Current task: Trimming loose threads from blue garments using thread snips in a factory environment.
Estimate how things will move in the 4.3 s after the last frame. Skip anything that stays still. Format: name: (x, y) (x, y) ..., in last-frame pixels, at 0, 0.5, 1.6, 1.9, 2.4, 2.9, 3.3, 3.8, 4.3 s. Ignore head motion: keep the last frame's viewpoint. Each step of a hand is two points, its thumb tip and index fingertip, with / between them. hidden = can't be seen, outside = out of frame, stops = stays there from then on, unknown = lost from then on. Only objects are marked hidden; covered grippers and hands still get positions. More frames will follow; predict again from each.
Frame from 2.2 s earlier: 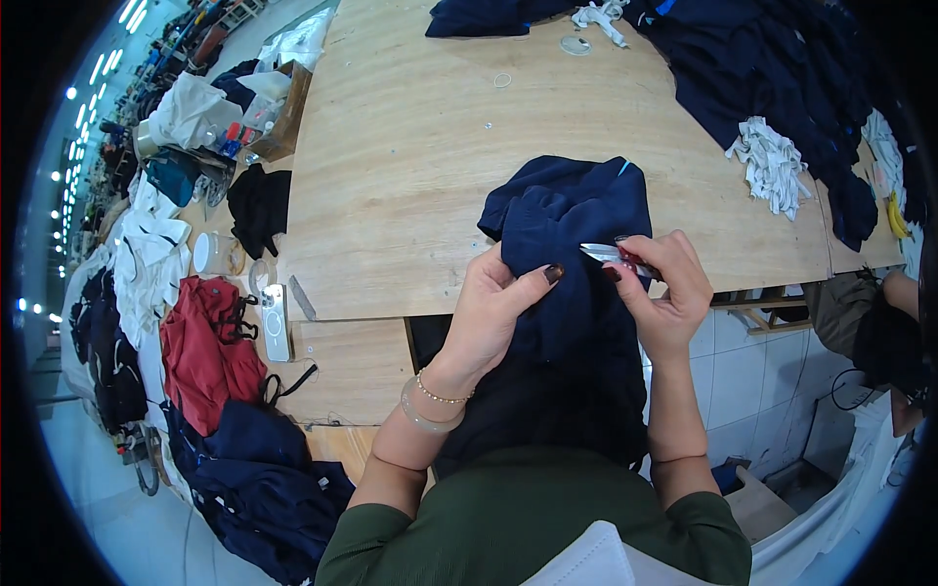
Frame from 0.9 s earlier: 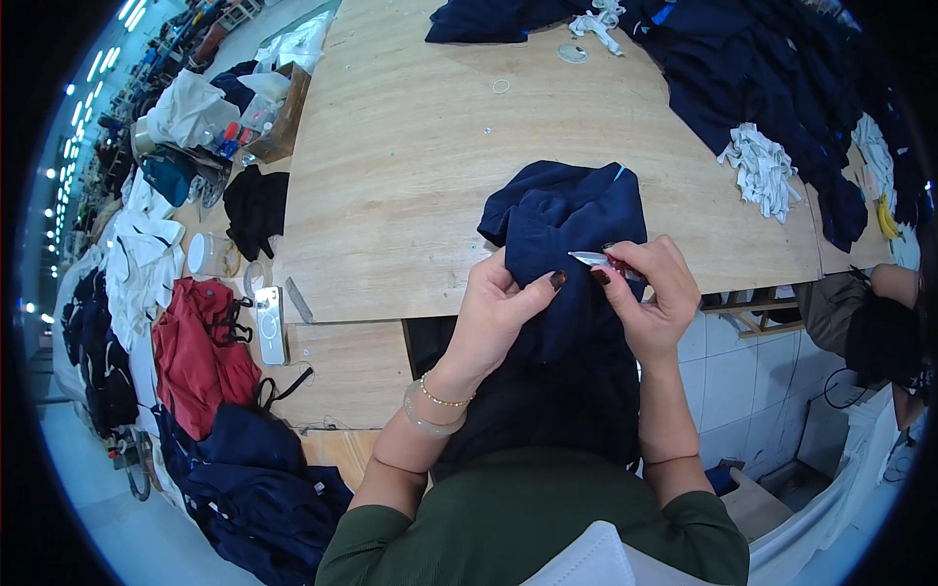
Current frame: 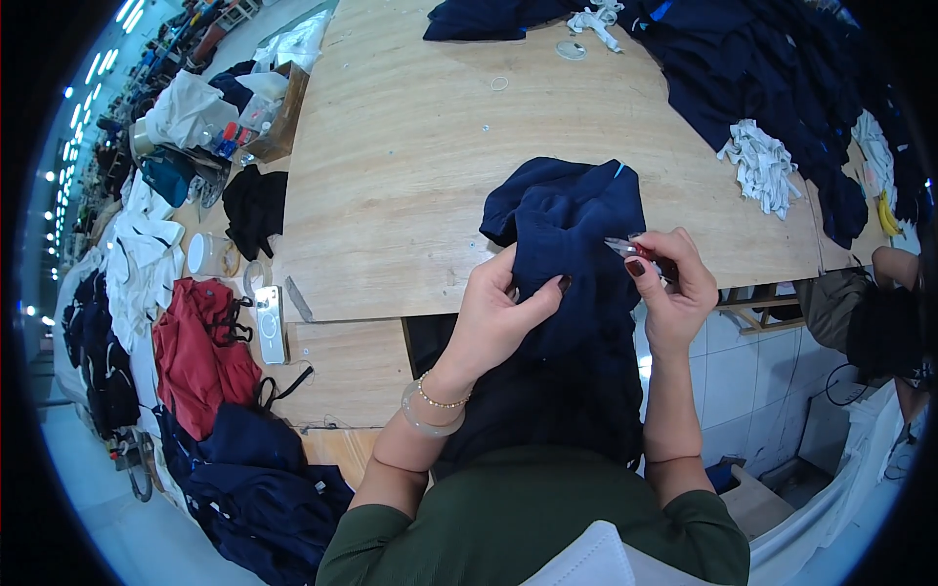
red-handled thread snips: (633, 251) (591, 280) (620, 262) (607, 259) (623, 252) (602, 271) (595, 276) (596, 273) (606, 250)
left hand: (561, 282)/(565, 262) (569, 287)/(572, 255) (570, 271)/(572, 245) (571, 272)/(573, 247) (565, 254)/(570, 241) (545, 243)/(552, 272) (552, 251)/(545, 279) (552, 254)/(551, 274) (552, 268)/(532, 230)
right hand: (622, 261)/(636, 243) (587, 262)/(588, 246) (609, 272)/(627, 252) (599, 271)/(618, 250) (610, 264)/(629, 247) (599, 286)/(611, 255) (595, 291)/(600, 259) (602, 284)/(603, 258) (608, 265)/(613, 230)

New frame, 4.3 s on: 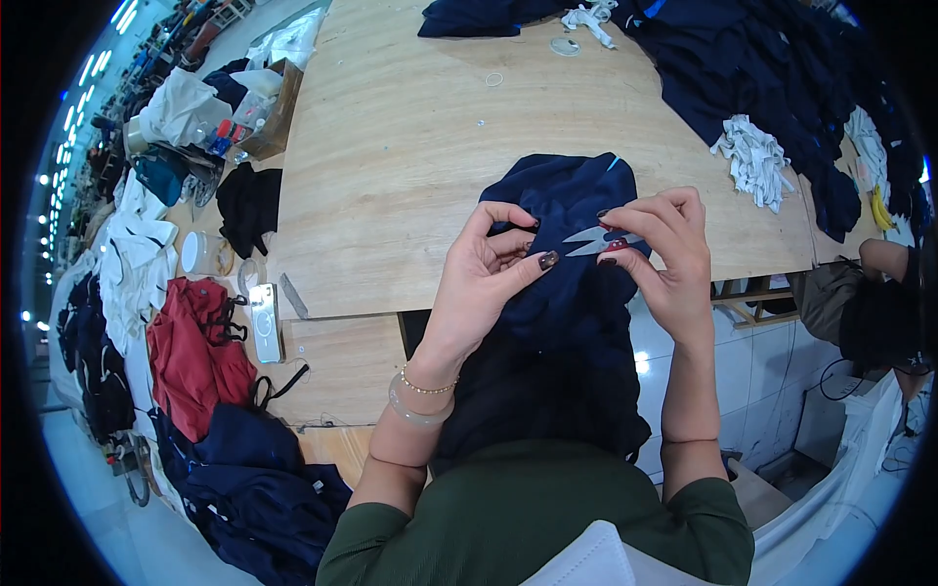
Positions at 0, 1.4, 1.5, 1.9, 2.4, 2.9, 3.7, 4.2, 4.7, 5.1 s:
red-handled thread snips: (604, 240) (602, 235) (602, 234) (599, 234) (595, 233) (590, 233) (596, 233) (610, 216) (590, 217) (589, 219)
left hand: (550, 259)/(529, 221) (553, 260)/(535, 217) (554, 262)/(536, 219) (553, 260)/(535, 217) (553, 259)/(536, 216) (547, 256)/(526, 225) (547, 238)/(545, 220) (538, 235)/(541, 203) (540, 244)/(538, 198) (541, 244)/(540, 199)

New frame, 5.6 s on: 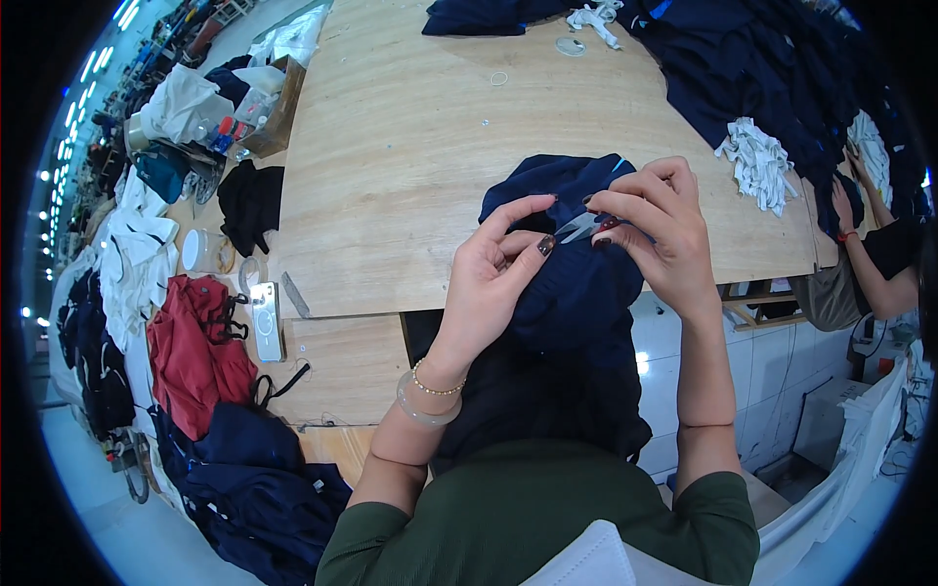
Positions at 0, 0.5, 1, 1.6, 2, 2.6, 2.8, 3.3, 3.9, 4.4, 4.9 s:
navy blue garment: (566, 251) (567, 251) (567, 251) (569, 251) (569, 250) (568, 250) (568, 250) (568, 250) (566, 249) (577, 252) (606, 235)
red-handled thread snips: (594, 224) (587, 229) (585, 226) (596, 221) (599, 219) (590, 222) (586, 225) (586, 225) (628, 211) (673, 225) (555, 267)
left hand: (548, 245)/(547, 201) (554, 257)/(545, 200) (547, 254)/(532, 222) (547, 251)/(534, 219) (549, 247)/(536, 215) (545, 249)/(539, 214) (546, 249)/(542, 215) (542, 250)/(538, 215) (538, 240)/(529, 209) (534, 236)/(525, 207) (541, 226)/(535, 203)
right hand: (601, 233)/(599, 204) (588, 242)/(592, 212) (589, 236)/(592, 207) (600, 230)/(602, 203) (603, 230)/(606, 201) (594, 233)/(597, 201) (593, 234)/(592, 203) (592, 236)/(592, 206) (590, 241)/(598, 203) (640, 211)/(644, 211) (575, 230)/(579, 229)

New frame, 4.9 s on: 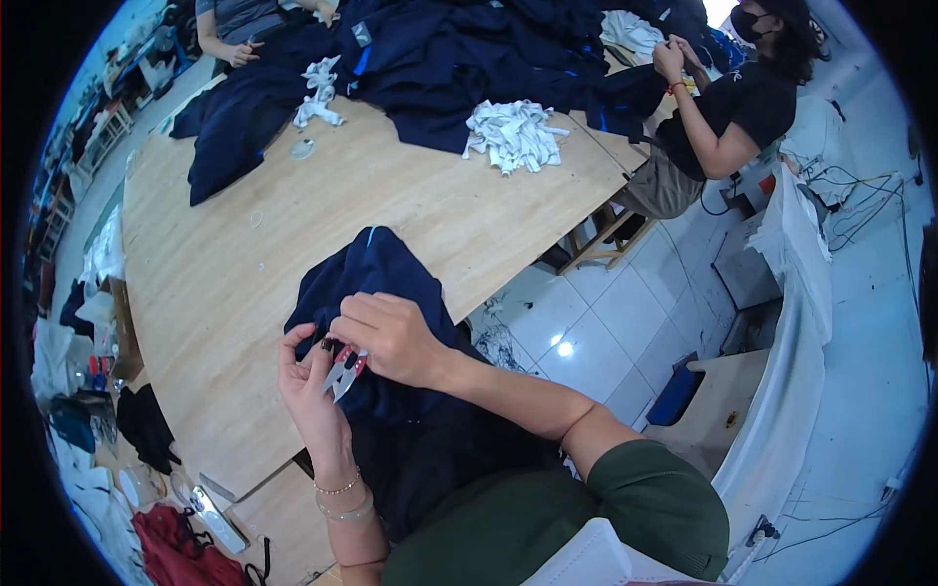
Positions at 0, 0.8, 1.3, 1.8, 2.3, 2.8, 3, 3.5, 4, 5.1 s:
navy blue garment: (374, 315) (347, 353) (343, 354) (345, 355) (346, 357) (346, 356) (351, 356) (352, 350) (352, 350) (325, 379)
red-handled thread snips: (346, 369) (368, 317) (360, 325) (355, 330) (354, 328) (378, 291) (361, 328) (397, 241) (397, 289) (347, 203)
left hand: (321, 343)/(309, 326) (326, 360)/(310, 338) (322, 364)/(305, 341) (325, 364)/(307, 340) (330, 368)/(309, 340) (329, 368)/(307, 339) (331, 365)/(305, 338) (331, 369)/(303, 336) (334, 375)/(305, 335) (226, 371)/(191, 236)
right hand: (345, 330)/(342, 329) (372, 328)/(375, 303) (365, 339)/(365, 311) (362, 340)/(361, 312) (363, 341)/(358, 308) (357, 327)/(346, 292) (334, 339)/(323, 332) (369, 256)/(363, 253) (358, 294)/(359, 296) (360, 249)/(367, 238)

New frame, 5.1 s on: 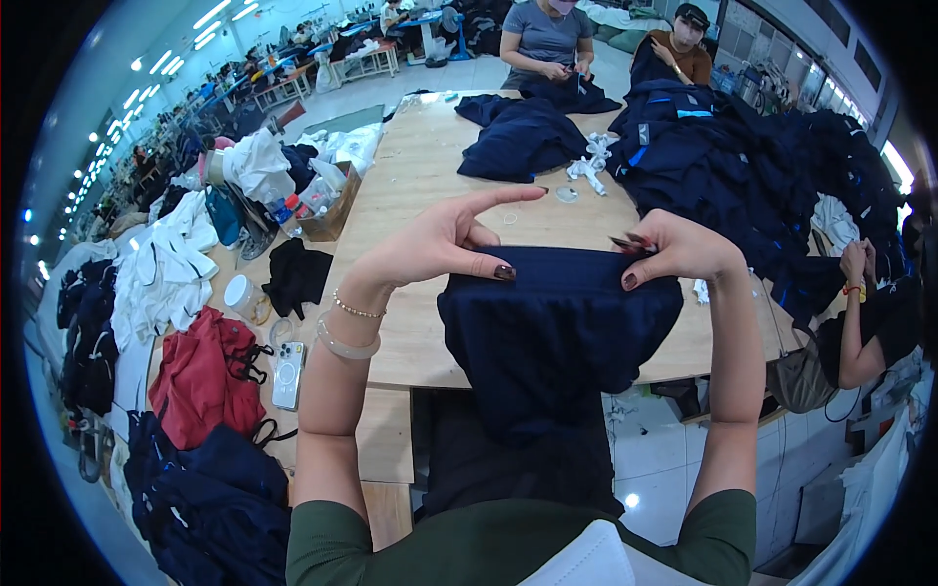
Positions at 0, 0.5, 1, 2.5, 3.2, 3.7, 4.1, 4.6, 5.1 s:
navy blue garment: (557, 330) (551, 321) (536, 339) stops
red-handled thread snips: (633, 245) (738, 188) (618, 327) (583, 315) (577, 313) (585, 312) stops
left hand: (515, 274)/(539, 192) (419, 281)/(423, 266) (448, 323)/(468, 308) (507, 330)/(500, 328) (507, 335)/(504, 324) (504, 335)/(500, 327) (499, 323)/(494, 321) (518, 341)/(517, 333) (525, 352)/(529, 342)
right hand: (627, 274)/(630, 272) (705, 207)/(696, 200) (633, 317)/(614, 308) (562, 309)/(553, 313) stops

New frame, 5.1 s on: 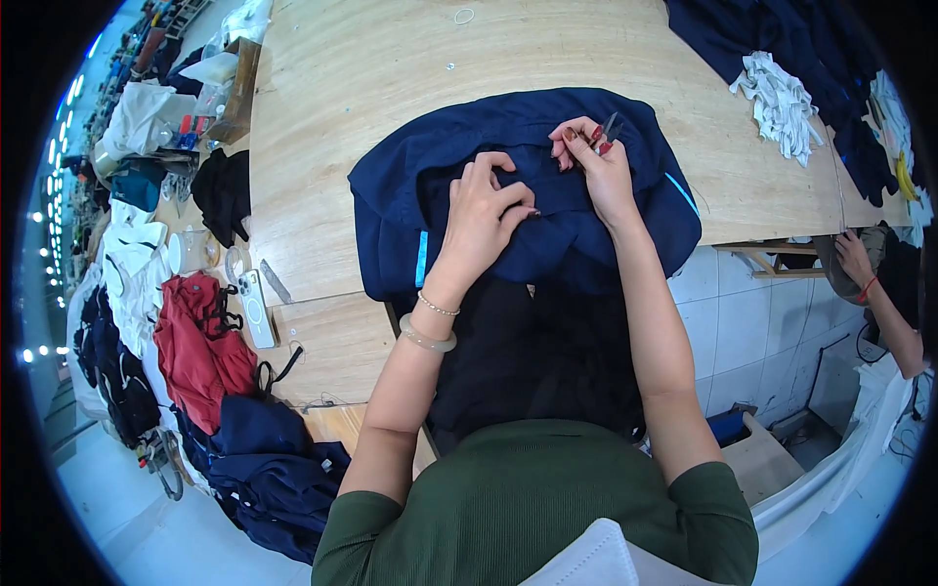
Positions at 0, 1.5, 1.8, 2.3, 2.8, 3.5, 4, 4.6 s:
red-handled thread snips: (604, 136) (573, 199) (569, 200) (569, 198) (571, 189) (556, 175) (555, 171) (560, 163)
left hand: (518, 207)/(521, 194) (505, 216)/(506, 223) (504, 216)/(507, 219) (502, 216)/(505, 222) (510, 213)/(520, 216) (540, 204)/(530, 189) (542, 192)/(526, 178) (547, 188)/(540, 172)
right hand: (568, 132)/(553, 140) (566, 208)/(585, 192) (562, 210)/(579, 196) (556, 209)/(575, 196) (554, 193)/(568, 189) (566, 173)/(573, 174) (567, 168)/(573, 170) (571, 163)/(582, 159)

